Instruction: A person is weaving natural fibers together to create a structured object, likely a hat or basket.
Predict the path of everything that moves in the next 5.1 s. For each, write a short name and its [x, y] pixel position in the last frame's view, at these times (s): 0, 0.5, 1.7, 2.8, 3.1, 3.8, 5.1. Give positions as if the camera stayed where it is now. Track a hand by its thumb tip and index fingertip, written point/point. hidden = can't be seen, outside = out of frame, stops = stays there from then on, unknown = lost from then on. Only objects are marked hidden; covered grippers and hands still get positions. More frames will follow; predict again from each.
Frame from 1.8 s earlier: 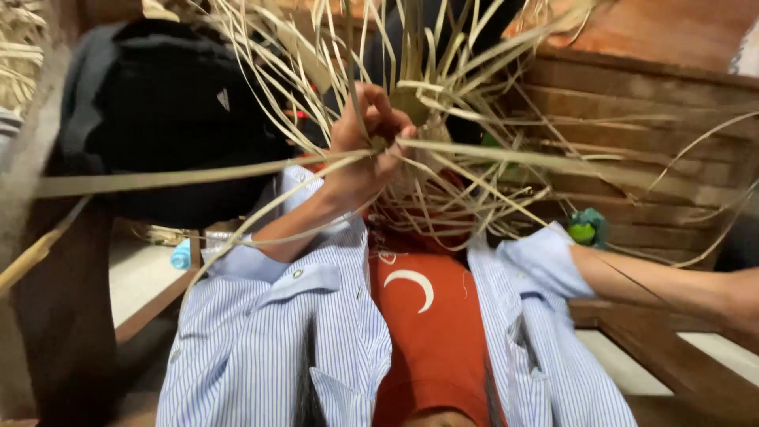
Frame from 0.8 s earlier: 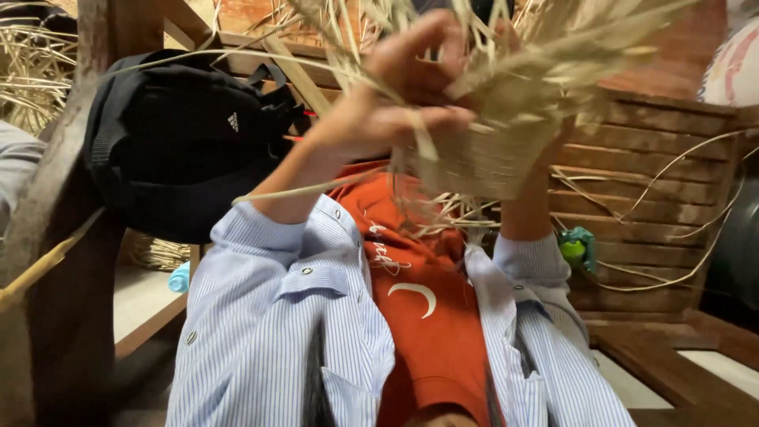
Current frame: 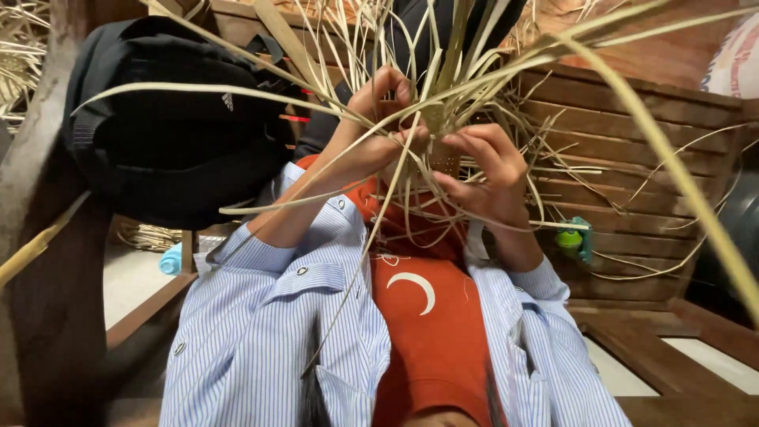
left hand: [430, 129]/[402, 107] [433, 152]/[423, 130] [435, 143]/[418, 119] [426, 147]/[430, 129] [418, 137]/[421, 117] [417, 134]/[418, 106] [432, 139]/[417, 100]
right hand: [429, 166]/[447, 137] [452, 140]/[454, 137] [430, 172]/[432, 173] [431, 160]/[428, 138] [445, 134]/[434, 125] [429, 154]/[427, 149] [440, 152]/[450, 144]

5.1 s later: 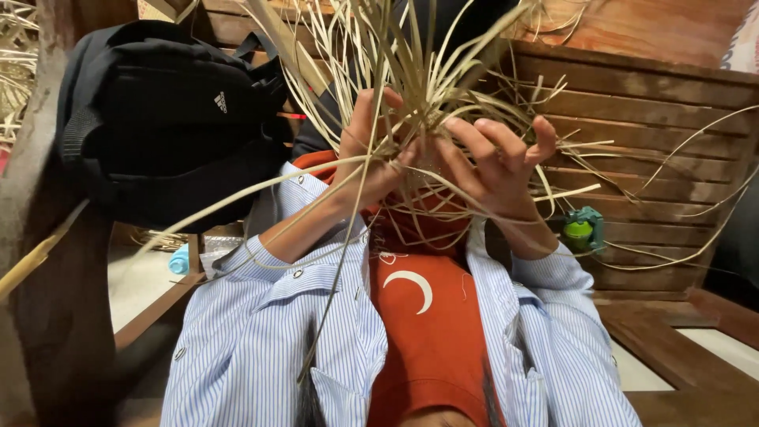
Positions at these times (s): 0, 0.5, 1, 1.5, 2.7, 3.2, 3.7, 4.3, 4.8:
partly woven straw basket: [421, 145] [427, 141] [423, 136] [431, 143] [423, 132] [420, 127] [417, 134] [425, 130] [420, 124]
left hand: [422, 136]/[404, 96] [424, 137]/[405, 100] [410, 119]/[395, 94] [428, 122]/[411, 83] [424, 103]/[423, 117] outside [395, 130]/[403, 128] [452, 113]/[422, 124] [427, 101]/[436, 104]
right hand: [431, 149]/[441, 140] [437, 153]/[434, 157] [465, 199]/[457, 190] [469, 161]/[470, 146] [397, 165]/[382, 159] [400, 156]/[394, 158] [376, 168]/[372, 149] [356, 182]/[355, 170] [529, 194]/[516, 184]

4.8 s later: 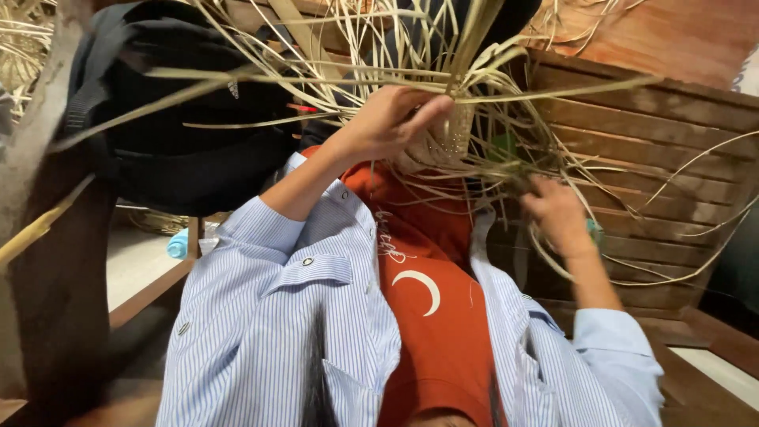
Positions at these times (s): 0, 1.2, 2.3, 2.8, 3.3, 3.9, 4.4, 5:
partly woven straw basket: [439, 130] [441, 145] [435, 143] [440, 147] [440, 146] [441, 149] [440, 143] [444, 140]
left hand: [449, 108]/[456, 111] [444, 140]/[444, 141] [440, 136]/[439, 143] [434, 130]/[443, 130] [448, 140]/[451, 138] [442, 148]/[441, 155] [435, 136]/[440, 139] [447, 136]/[451, 126]
right hand: [537, 207]/[525, 196] [428, 137]/[429, 126] [447, 155]/[441, 157] [476, 169]/[471, 159] [462, 142]/[453, 140] [453, 126]/[448, 109] [448, 157]/[451, 174] [477, 230]/[435, 173]

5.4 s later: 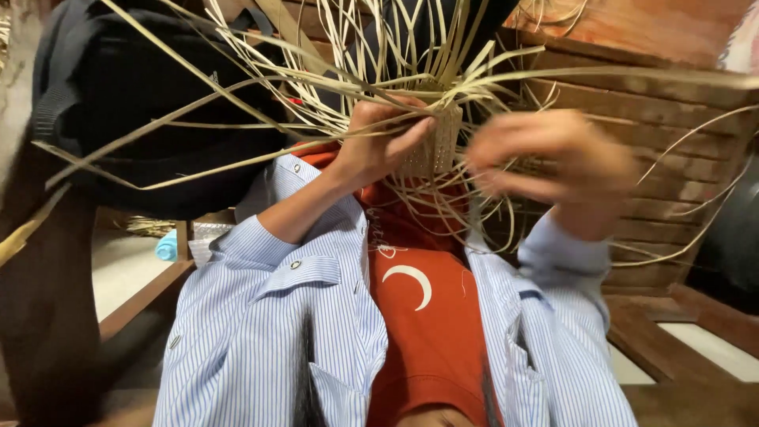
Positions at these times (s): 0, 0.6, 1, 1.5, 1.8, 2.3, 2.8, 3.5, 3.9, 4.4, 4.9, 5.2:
left hand: [435, 125]/[439, 122] [438, 130]/[437, 126] [440, 134]/[440, 133] [433, 122]/[437, 125] [437, 124]/[437, 125] [436, 120]/[442, 121] [432, 127]/[432, 118] [420, 131]/[425, 122] [429, 130]/[425, 117] [422, 120]/[408, 111] [431, 125]/[414, 114] [434, 129]/[416, 115]
right hand: [498, 190]/[480, 171] [440, 121]/[427, 130] [429, 127]/[440, 112] [458, 126]/[465, 120] [437, 134]/[439, 124] [439, 120]/[439, 106] [435, 124]/[426, 120] [479, 149]/[492, 97] [435, 117]/[442, 103] [422, 135]/[428, 127] [424, 155]/[435, 139] [432, 161]/[447, 157]

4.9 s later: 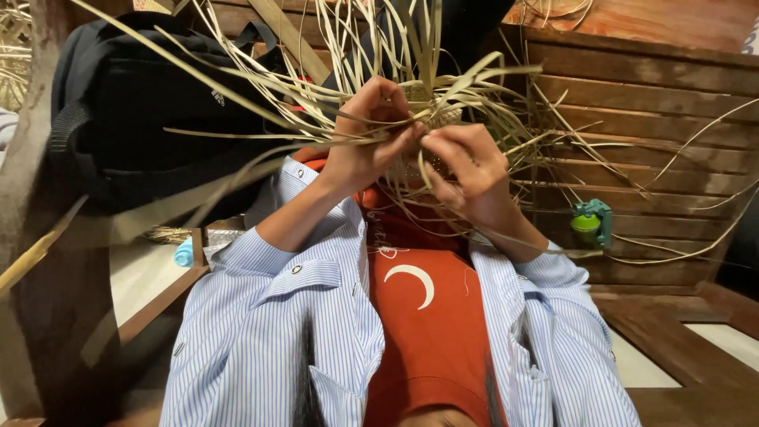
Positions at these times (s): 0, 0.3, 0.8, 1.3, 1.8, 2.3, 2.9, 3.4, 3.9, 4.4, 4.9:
left hand: [423, 127]/[405, 116] [426, 130]/[407, 118] [422, 134]/[413, 117] [435, 137]/[436, 119] [416, 130]/[410, 116] [430, 134]/[407, 106] [425, 132]/[408, 104] [430, 141]/[410, 114] [429, 129]/[430, 123] [430, 132]/[430, 124] [419, 135]/[416, 134]
right hand: [419, 156]/[428, 140] [427, 162]/[442, 157] [426, 164]/[440, 161] [437, 119]/[433, 133] [433, 137]/[447, 129] [428, 157]/[434, 159] [440, 127]/[431, 124] [420, 131]/[414, 130] [449, 131]/[442, 136] [434, 127]/[431, 99] [428, 114]/[416, 104]

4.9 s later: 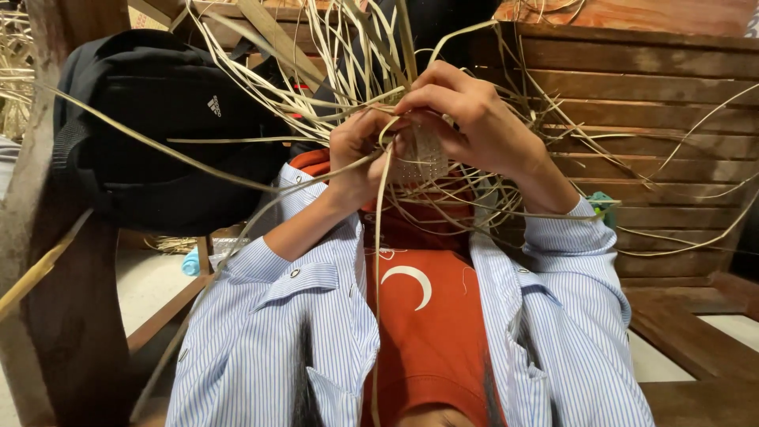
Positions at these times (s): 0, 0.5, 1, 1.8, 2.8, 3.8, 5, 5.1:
left hand: [405, 136]/[402, 135] [394, 135]/[390, 131] [404, 129]/[389, 131] [421, 141]/[404, 124] [423, 139]/[394, 116] [432, 145]/[394, 119] [416, 143]/[412, 138] [419, 147]/[413, 140]
right hand: [411, 114]/[399, 105] [419, 112]/[410, 108] [420, 156]/[409, 156] [435, 102]/[429, 111] [434, 146]/[426, 152] [408, 151]/[416, 137] [426, 123]/[429, 109] [425, 127]/[429, 106]

